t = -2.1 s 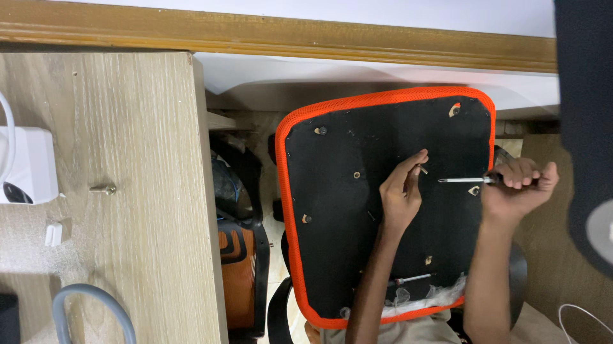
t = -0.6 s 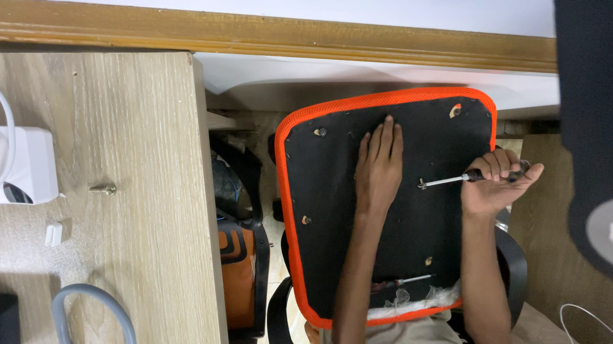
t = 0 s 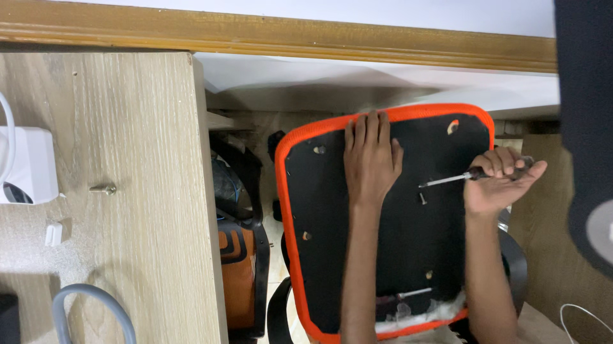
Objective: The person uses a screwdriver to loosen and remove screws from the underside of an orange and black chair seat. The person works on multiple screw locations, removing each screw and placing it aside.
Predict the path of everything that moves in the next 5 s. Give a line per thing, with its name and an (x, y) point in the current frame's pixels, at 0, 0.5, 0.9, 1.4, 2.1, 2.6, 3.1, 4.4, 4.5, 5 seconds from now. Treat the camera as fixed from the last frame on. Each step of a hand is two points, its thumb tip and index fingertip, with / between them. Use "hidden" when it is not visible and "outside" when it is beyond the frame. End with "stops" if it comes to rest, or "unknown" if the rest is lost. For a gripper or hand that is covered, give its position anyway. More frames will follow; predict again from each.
orange and black chair seat: (386, 220) (375, 241) (371, 237) (364, 238) (373, 252) (373, 247) (370, 248) (364, 245) stops
large screwdriver with black and red handle: (477, 173) (494, 168) (503, 174) (488, 175) (493, 180) (496, 179) (488, 184) (471, 180) stops
left hand: (394, 141)/(380, 114) (370, 155)/(361, 144) (386, 150)/(386, 134) (417, 152)/(419, 128) (433, 169)/(430, 150) (422, 175)/(432, 151) (415, 180)/(426, 154) (404, 170)/(415, 148) stops
right hand: (547, 164)/(518, 175) (570, 172)/(535, 181) (571, 202)/(531, 192) (568, 207)/(511, 193) (565, 198)/(505, 193) (567, 204)/(513, 195) (559, 210)/(505, 198) (538, 211)/(488, 193) (533, 214)/(488, 192) (536, 217)/(490, 194)

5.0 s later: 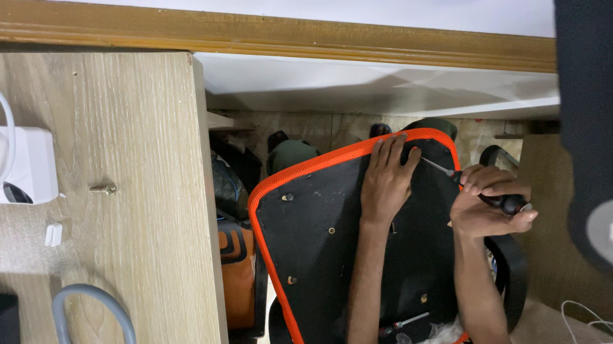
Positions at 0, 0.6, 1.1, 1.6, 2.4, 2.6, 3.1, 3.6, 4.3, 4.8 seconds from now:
large screwdriver with black and red handle: (473, 183) (480, 184) (476, 179) (449, 173) (458, 176) (443, 170) (458, 169) (455, 165) (468, 159) (472, 160)
left hand: (404, 171)/(416, 148) (412, 160)/(416, 151) (406, 163)/(413, 148) (389, 168)/(399, 147) (402, 167)/(414, 148) (405, 162)/(411, 149) (413, 164)/(416, 152) (410, 160)/(414, 148) (410, 163)/(422, 145) (415, 162)/(419, 147)
right hand: (537, 218)/(491, 194) (552, 219)/(501, 196) (547, 211)/(497, 190) (496, 193)/(461, 179) (498, 190)/(457, 190) (485, 191)/(432, 171) (431, 169)/(446, 153) (437, 165)/(444, 146) (452, 166)/(446, 140) (432, 153)/(440, 149)

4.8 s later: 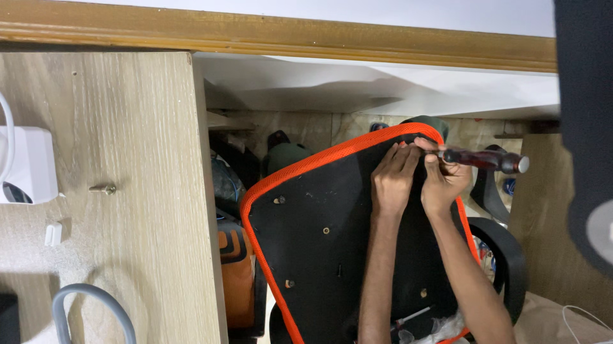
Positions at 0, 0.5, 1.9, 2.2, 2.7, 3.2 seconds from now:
large screwdriver with black and red handle: (467, 158) (462, 158) (476, 169) (473, 161) (468, 162) (467, 168)
left hand: (412, 160)/(415, 145) (412, 159)/(415, 144) (425, 158)/(428, 144) stops
right hand: (428, 151)/(436, 147) (423, 149)/(428, 145) (441, 152)/(441, 148) (434, 148)/(437, 150) stops

